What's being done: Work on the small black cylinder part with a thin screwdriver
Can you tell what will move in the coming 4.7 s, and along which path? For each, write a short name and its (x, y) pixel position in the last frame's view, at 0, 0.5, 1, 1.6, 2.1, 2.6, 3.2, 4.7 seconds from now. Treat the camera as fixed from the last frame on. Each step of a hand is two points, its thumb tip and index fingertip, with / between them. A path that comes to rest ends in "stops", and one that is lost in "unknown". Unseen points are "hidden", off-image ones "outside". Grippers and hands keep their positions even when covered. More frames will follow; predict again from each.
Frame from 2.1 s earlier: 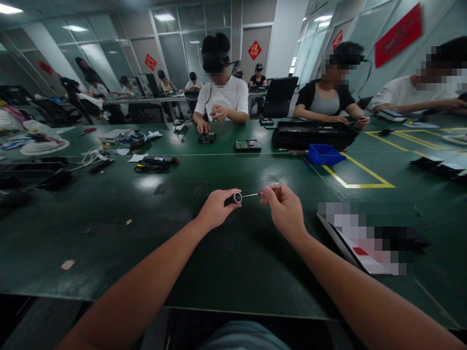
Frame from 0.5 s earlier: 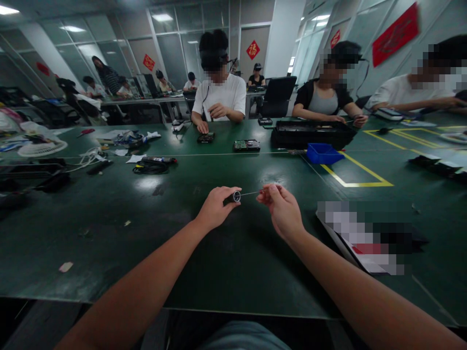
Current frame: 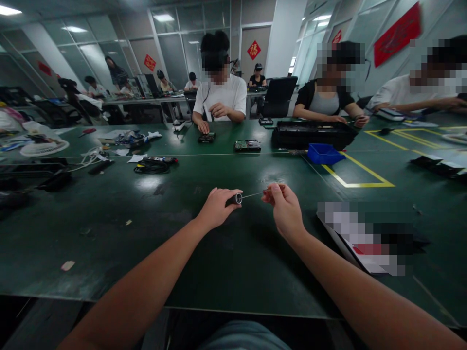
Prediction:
right hand: (273, 184)/(267, 188) (260, 188)/(263, 200) (261, 193)/(257, 187) (263, 192)/(256, 188) (268, 186)/(265, 189) (274, 183)/(271, 189) (269, 185)/(265, 189) (273, 182)/(270, 189)

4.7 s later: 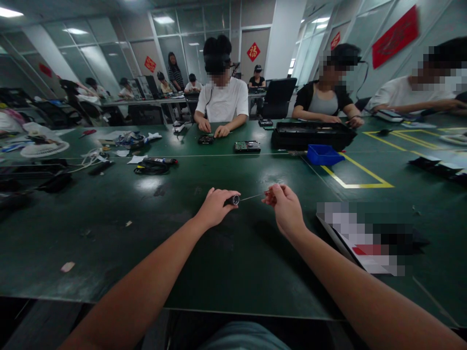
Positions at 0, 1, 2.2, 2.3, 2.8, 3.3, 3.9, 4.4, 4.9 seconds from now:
small black cylinder with silver rim: (232, 201) (233, 199) (233, 198) (231, 199) (233, 202) (229, 195) (247, 208) (231, 198) (121, 191)
left hand: (236, 205)/(240, 195) (240, 205)/(240, 194) (237, 204)/(242, 193) (236, 204)/(240, 194) (237, 207)/(241, 196) (234, 201)/(234, 192) (256, 213)/(257, 208) (241, 202)/(238, 201) (125, 183)/(128, 183)
right hand: (273, 183)/(269, 190) (266, 188)/(263, 192) (272, 183)/(268, 191) (274, 182)/(270, 191) (272, 186)/(266, 191) (271, 185)/(266, 190) (270, 188)/(267, 185) (269, 188)/(265, 186) (265, 190)/(261, 188)

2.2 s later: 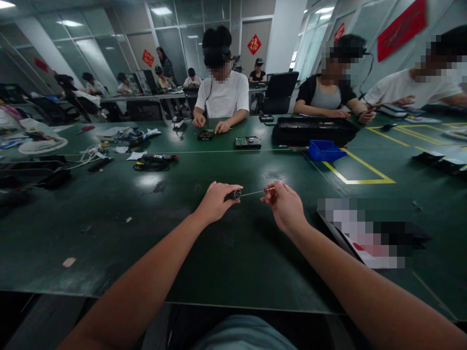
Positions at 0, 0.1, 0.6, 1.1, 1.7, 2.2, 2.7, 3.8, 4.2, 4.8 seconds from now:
small black cylinder with silver rim: (233, 194) (232, 195) (233, 198) (229, 192) (247, 204) (232, 195) (120, 187) hidden hidden (72, 199)
left hand: (238, 200)/(242, 189) (236, 201)/(240, 191) (237, 204)/(241, 192) (234, 198)/(235, 188) (257, 209)/(257, 204) (241, 199)/(238, 197) (124, 179)/(127, 180) unknown
right hand: (273, 179)/(269, 187) (275, 178)/(271, 187) (274, 182)/(267, 187) (272, 181)/(267, 186) (271, 184)/(268, 181) (270, 184)/(266, 182) (266, 186)/(262, 184) (263, 188)/(259, 187) stops

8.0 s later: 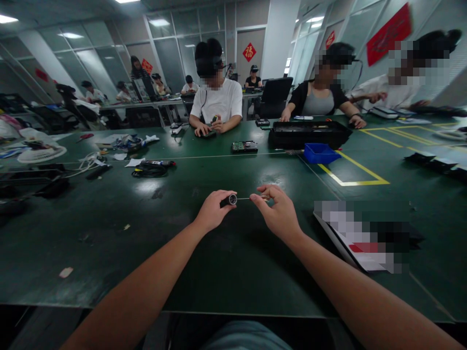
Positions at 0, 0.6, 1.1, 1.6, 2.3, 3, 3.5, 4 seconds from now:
right hand: (254, 195)/(261, 203) (252, 198)/(251, 196) (257, 195)/(252, 190) (260, 190)/(257, 192) (265, 186)/(261, 191) (260, 190)/(254, 199) (269, 183)/(265, 192) (263, 188)/(260, 192)

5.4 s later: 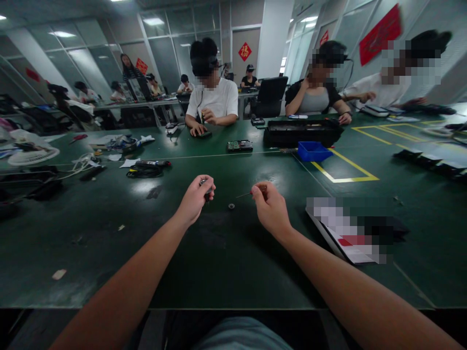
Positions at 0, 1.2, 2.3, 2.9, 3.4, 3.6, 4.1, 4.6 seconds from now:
small black cylinder with silver rim: (207, 190) (155, 190) hidden (23, 226) (45, 216) (54, 213) (168, 174) (229, 207)
left hand: (212, 179)/(213, 181) (161, 179)/(163, 182) unknown
right hand: (254, 187)/(251, 190) (254, 187)/(252, 191) (250, 190)/(248, 195) (250, 190)/(248, 195) (249, 191)/(247, 195) (248, 191)/(247, 195) (247, 192)/(246, 196) (245, 194)/(244, 194)

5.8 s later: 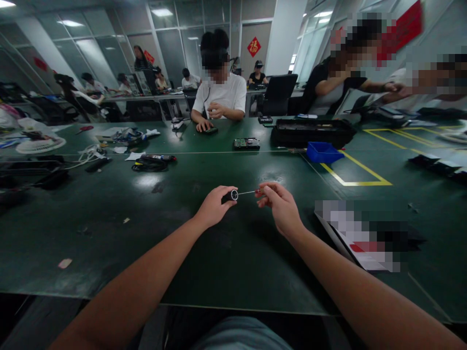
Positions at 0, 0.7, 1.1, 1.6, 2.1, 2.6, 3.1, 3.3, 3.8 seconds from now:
small black cylinder with silver rim: (231, 195) (231, 197) (230, 196) (231, 197) (234, 197) (234, 199) (233, 200) (233, 200) (226, 187)
left hand: (235, 201)/(238, 190) (234, 202)/(239, 190) (235, 202)/(239, 191) (235, 202)/(239, 191) (238, 202)/(243, 190) (238, 205)/(243, 194) (237, 205)/(242, 193) (236, 205)/(242, 193) (232, 193)/(231, 181)
right hand: (264, 187)/(260, 187) (258, 187)/(262, 202) (257, 190)/(254, 196) (260, 191)/(254, 196) (270, 181)/(266, 186) (268, 184)/(265, 189) stops

